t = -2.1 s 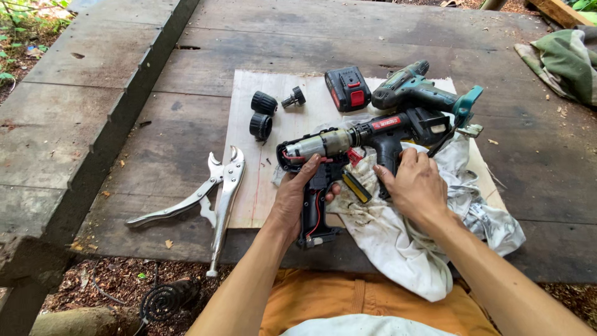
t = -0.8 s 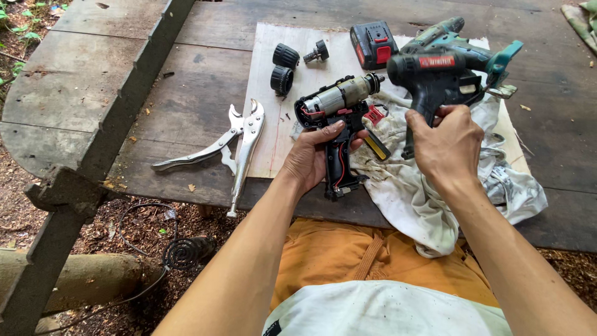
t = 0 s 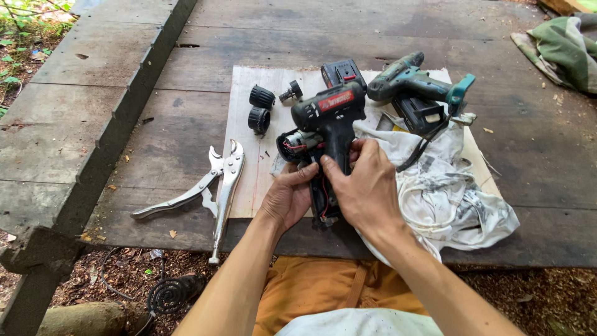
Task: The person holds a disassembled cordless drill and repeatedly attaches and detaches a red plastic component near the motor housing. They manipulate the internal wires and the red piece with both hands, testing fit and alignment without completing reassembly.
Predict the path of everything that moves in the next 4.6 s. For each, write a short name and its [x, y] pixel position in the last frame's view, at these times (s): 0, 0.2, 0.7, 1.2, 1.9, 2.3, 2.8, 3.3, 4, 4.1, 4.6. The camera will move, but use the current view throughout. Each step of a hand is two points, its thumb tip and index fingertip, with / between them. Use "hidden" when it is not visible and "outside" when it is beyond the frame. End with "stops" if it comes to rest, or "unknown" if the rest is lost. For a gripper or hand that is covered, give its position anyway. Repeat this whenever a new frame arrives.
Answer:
open drill body with exposed motor: [312, 163] [314, 158] [310, 146] [299, 136] [309, 138] [309, 132] [311, 132] stops
black drill housing half with red label: [334, 119] [341, 113] [385, 119] [375, 120] [378, 143] stops
small red plastic switch piece: [344, 149] [344, 149] [344, 149] [344, 149] [361, 107] [326, 96] [321, 99] [326, 99] [358, 67] stops
left hand: [315, 167]/[318, 145] [315, 166]/[318, 144] [309, 143]/[314, 139] [302, 139]/[311, 137] [326, 139]/[321, 138] [328, 127]/[326, 131] [332, 128]/[331, 135] [335, 127]/[333, 131] [333, 126]/[329, 130] stops
right hand: [327, 157]/[357, 149] [334, 153]/[362, 149] [376, 151]/[406, 153] [362, 145]/[384, 136] [367, 110]/[366, 105] [333, 100]/[332, 84] [330, 102]/[328, 88] [340, 98]/[333, 89] [372, 75]/[358, 56] stops

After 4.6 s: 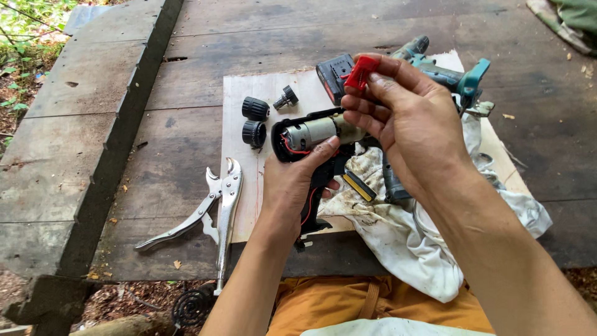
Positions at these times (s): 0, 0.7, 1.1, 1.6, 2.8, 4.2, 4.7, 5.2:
open drill body with exposed motor: [315, 147] [318, 142] [317, 137] [319, 135] [319, 134] [321, 141] stops
small red plastic switch piece: [360, 74] [366, 71] [358, 77] [357, 84] [356, 89] [338, 112] [336, 117] [332, 117]
right hand: [379, 76]/[363, 61] [387, 63]/[365, 61] [368, 67]/[357, 63] [359, 85]/[361, 67] [371, 86]/[352, 78] [342, 122]/[344, 94] [347, 127]/[339, 101] [342, 121]/[338, 103]

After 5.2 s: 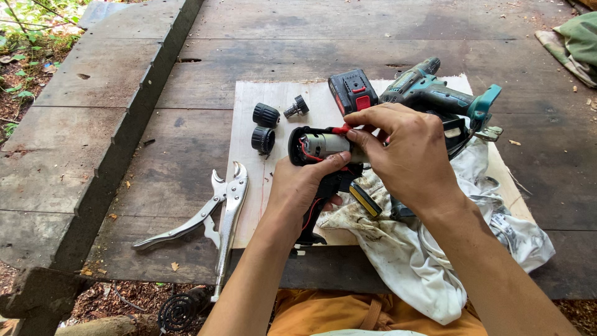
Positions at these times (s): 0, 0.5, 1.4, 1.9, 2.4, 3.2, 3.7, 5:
small red plastic switch piece: [341, 129] [342, 128] [341, 136] [342, 137] [346, 136] [355, 132] [356, 135] [382, 140]
left hand: [346, 155]/[342, 159] [348, 154]/[343, 160] [347, 162]/[339, 170] [347, 163]/[340, 174] [346, 163]/[339, 169] [346, 159]/[339, 168] [350, 162]/[341, 173] [341, 157]/[331, 154]
right hand: [350, 133]/[347, 115] [355, 132]/[354, 122] [349, 140]/[356, 134] [349, 144]/[356, 137] [352, 142]/[360, 136] [362, 140]/[365, 134] [364, 142]/[367, 137] [359, 138]/[354, 131]

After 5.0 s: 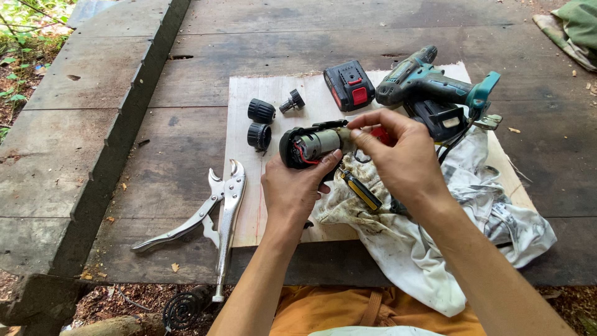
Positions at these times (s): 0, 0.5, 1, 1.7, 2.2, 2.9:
open drill body with exposed motor: [317, 151] [314, 150] [309, 148] [308, 146] [305, 149] [310, 155]
small red plastic switch piece: [379, 135] [369, 135] [367, 131] [372, 123] [367, 124] [367, 128]
left hand: [338, 155]/[328, 152] [339, 154]/[318, 139] [335, 152]/[315, 138] [334, 151]/[315, 135] [325, 146]/[322, 135] [319, 145]/[328, 143]
right hand: [355, 135]/[351, 128] [344, 134]/[341, 128] [342, 130]/[339, 124] [343, 118]/[344, 120] [339, 121]/[336, 113] [342, 126]/[340, 116]

